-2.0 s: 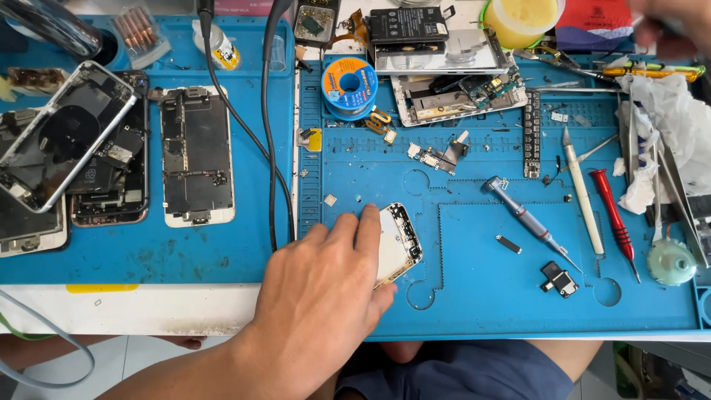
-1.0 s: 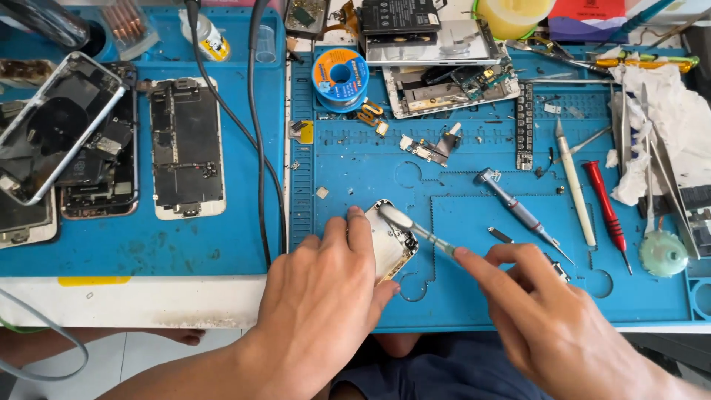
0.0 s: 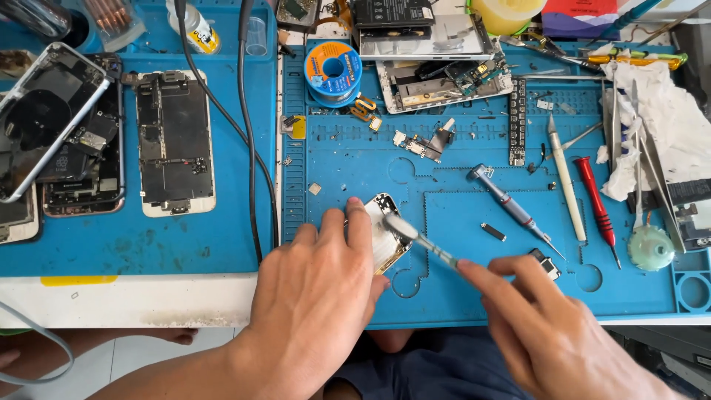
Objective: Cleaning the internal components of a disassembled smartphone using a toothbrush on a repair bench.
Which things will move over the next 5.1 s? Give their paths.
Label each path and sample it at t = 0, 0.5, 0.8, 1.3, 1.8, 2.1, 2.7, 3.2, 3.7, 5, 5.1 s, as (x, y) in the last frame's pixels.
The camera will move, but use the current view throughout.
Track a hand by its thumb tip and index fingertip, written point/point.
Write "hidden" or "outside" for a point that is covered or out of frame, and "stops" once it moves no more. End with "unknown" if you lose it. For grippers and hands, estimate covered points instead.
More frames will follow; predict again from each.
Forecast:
opened gold smartphone chassis: (381, 239) (384, 240) (383, 239) (378, 237) (376, 237) (376, 237) (375, 239) (374, 236) (379, 205) (394, 196) (396, 195)
pale green toothbrush: (455, 263) (450, 260) (464, 258) (428, 256) (445, 262) (441, 270) (433, 256) (453, 268) (455, 250) (462, 254) (457, 249)
left hand: (384, 282)/(354, 200) (384, 284)/(352, 204) (384, 286)/(352, 203) (381, 287)/(350, 233) (382, 286)/(347, 237) (382, 286)/(347, 230) (383, 288)/(345, 225) (385, 284)/(347, 203) (346, 216)/(357, 166) (362, 216)/(380, 163) (364, 218)/(382, 165)
right hand: (496, 312)/(465, 265) (485, 309)/(460, 261) (497, 312)/(469, 264) (471, 298)/(442, 260) (477, 307)/(452, 266) (474, 316)/(447, 270) (470, 305)/(446, 262) (490, 317)/(460, 271) (482, 288)/(462, 250) (505, 286)/(472, 256) (500, 284)/(469, 253)

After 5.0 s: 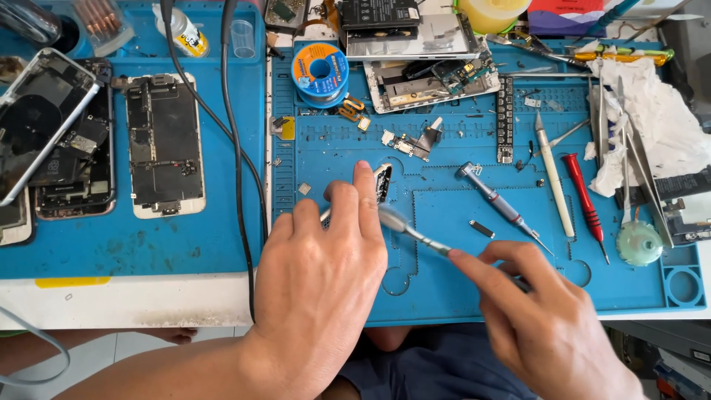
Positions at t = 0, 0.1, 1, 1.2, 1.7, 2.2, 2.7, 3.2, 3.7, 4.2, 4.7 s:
opened gold smartphone chassis: (375, 194) (378, 194) (375, 193) (359, 195) (335, 191) (390, 189) (385, 183) (334, 150) (323, 139) (329, 140) (331, 141)
pale green toothbrush: (447, 251) (442, 247) (465, 236) (436, 243) (551, 201) (527, 135) (536, 127) (486, 142) (453, 158) (447, 177) (428, 187)
left hand: (344, 215)/(361, 163) (346, 216)/(363, 164) (338, 228)/(362, 169) (320, 231)/(345, 163) (289, 234)/(321, 148) (348, 200)/(382, 145) (392, 185)/(331, 103) (367, 168)/(368, 171) (352, 156)/(359, 127) (357, 155)/(368, 116) (360, 161)/(371, 130)
right hand: (489, 282)/(456, 253) (484, 280)/(453, 250) (498, 279)/(470, 241) (479, 280)/(447, 244) (565, 237)/(569, 170) (451, 191)/(510, 176) (453, 183)/(508, 182) (472, 172)/(473, 173) (486, 166)/(449, 145) (475, 180)/(451, 167) (475, 185)/(433, 175)

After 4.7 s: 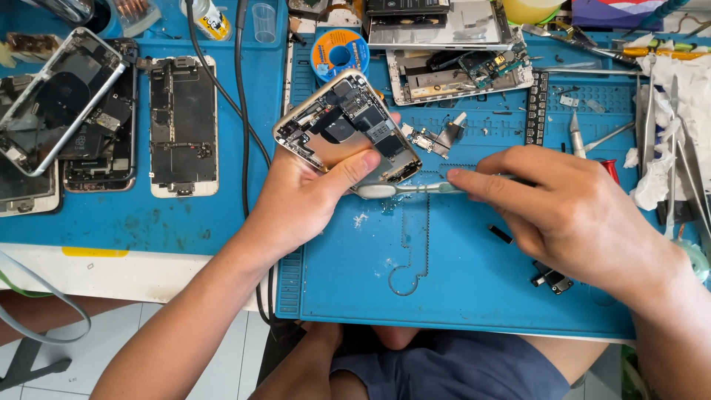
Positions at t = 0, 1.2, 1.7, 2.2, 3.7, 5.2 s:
pale green toothbrush: (449, 188) (457, 188) (451, 193) (467, 183) (479, 169) (453, 182)
left hand: (377, 155)/(391, 123) (379, 152)/(392, 135) (380, 160)/(394, 147) (378, 160)/(398, 132) (375, 160)/(389, 137) (377, 161)/(389, 138)
right hand: (500, 189)/(455, 175) (508, 215)/(466, 177) (510, 202)/(462, 176) (521, 189)/(473, 170) (523, 163)/(485, 156) (496, 184)/(458, 168)

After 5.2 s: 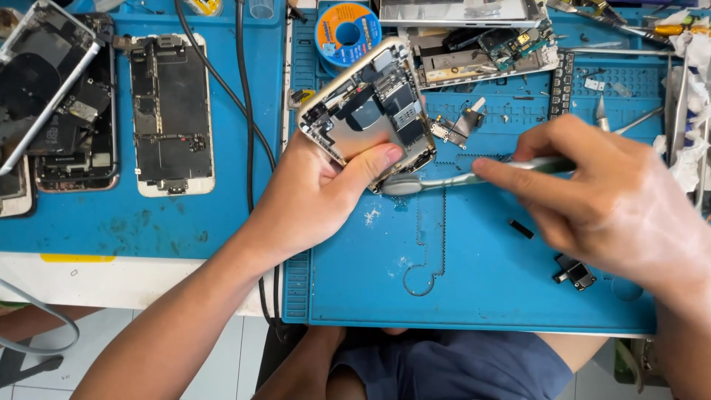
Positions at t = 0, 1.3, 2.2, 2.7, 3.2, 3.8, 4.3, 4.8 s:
opened gold smartphone chassis: (368, 114) (370, 120) (370, 118) (367, 116) (362, 117) (352, 116) (355, 120) (356, 121)
pale green toothbrush: (475, 176) (486, 191) (488, 175) (527, 160) (510, 173) (496, 172) (489, 179) (460, 198)
left hand: (397, 155)/(408, 128) (400, 158)/(410, 136) (398, 159)/(408, 136) (397, 156)/(406, 129) (396, 152)/(400, 116) (389, 145)/(394, 116) (390, 153)/(399, 127) (390, 153)/(401, 129)
right hand: (523, 177)/(482, 160) (569, 181)/(495, 170) (539, 173)/(495, 160) (564, 159)/(530, 142) (551, 167)/(522, 153) (542, 176)/(514, 168) (539, 181)/(500, 179) (523, 193)/(481, 194)

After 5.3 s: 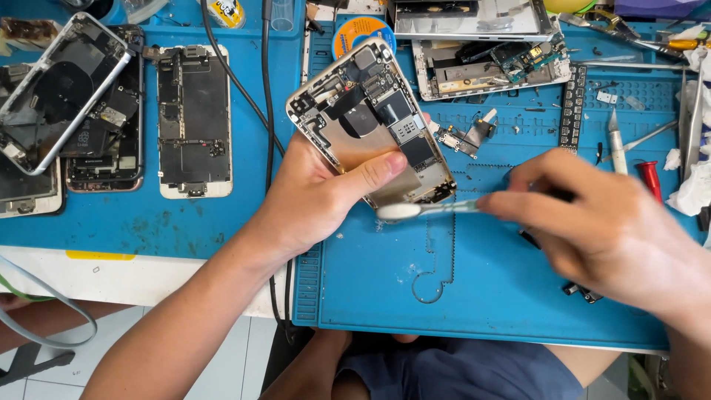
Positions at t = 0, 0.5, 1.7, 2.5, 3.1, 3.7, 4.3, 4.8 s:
pale green toothbrush: (473, 207) (490, 196) (465, 204) (513, 178) (478, 198) (478, 192) (517, 177) (492, 184)
right hand: (538, 204)/(497, 200) (565, 194)/(501, 194) (524, 207)/(481, 201) (547, 187)/(521, 180) (519, 203)/(490, 194) (510, 197)/(490, 190) (543, 184)/(525, 178) (520, 197)/(501, 186)

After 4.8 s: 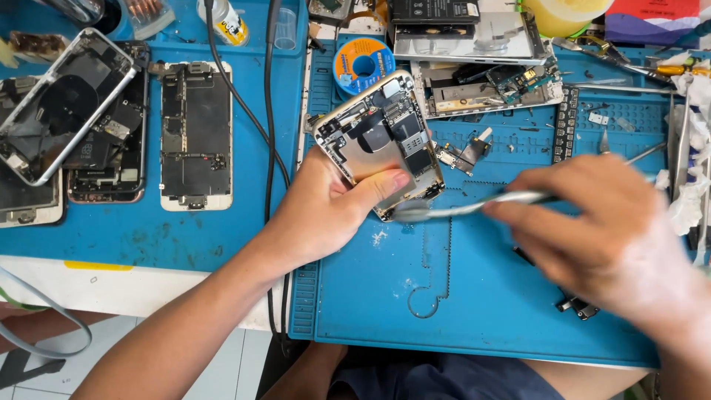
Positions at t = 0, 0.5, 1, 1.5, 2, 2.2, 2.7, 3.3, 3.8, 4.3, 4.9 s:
opened gold smartphone chassis: (379, 143) (383, 148) (383, 151) (386, 151) (383, 151) (380, 145) (387, 161) (386, 157) (379, 152) (379, 158) (386, 157)
pale green toothbrush: (487, 203) (479, 210) (517, 195) (516, 197) (483, 208) (532, 189) (527, 211) (480, 229) (501, 216) (508, 199) (491, 219)
left hand: (406, 181)/(415, 170) (411, 183)/(421, 164) (410, 185)/(420, 169) (408, 191)/(404, 180) (409, 186)/(419, 166) (407, 186)/(414, 180) (414, 193)/(421, 178) (411, 182)/(418, 182) (408, 181)/(407, 199) (408, 184)/(415, 183) (413, 187)/(402, 210)
right hand: (514, 216)/(496, 205) (511, 219)/(486, 209) (546, 209)/(521, 197) (549, 214)/(517, 193) (521, 216)/(500, 209) (552, 197)/(534, 190) (558, 229)/(532, 212) (520, 242)/(500, 219) (539, 224)/(511, 212) (535, 218)/(510, 204) (531, 234)/(501, 217)

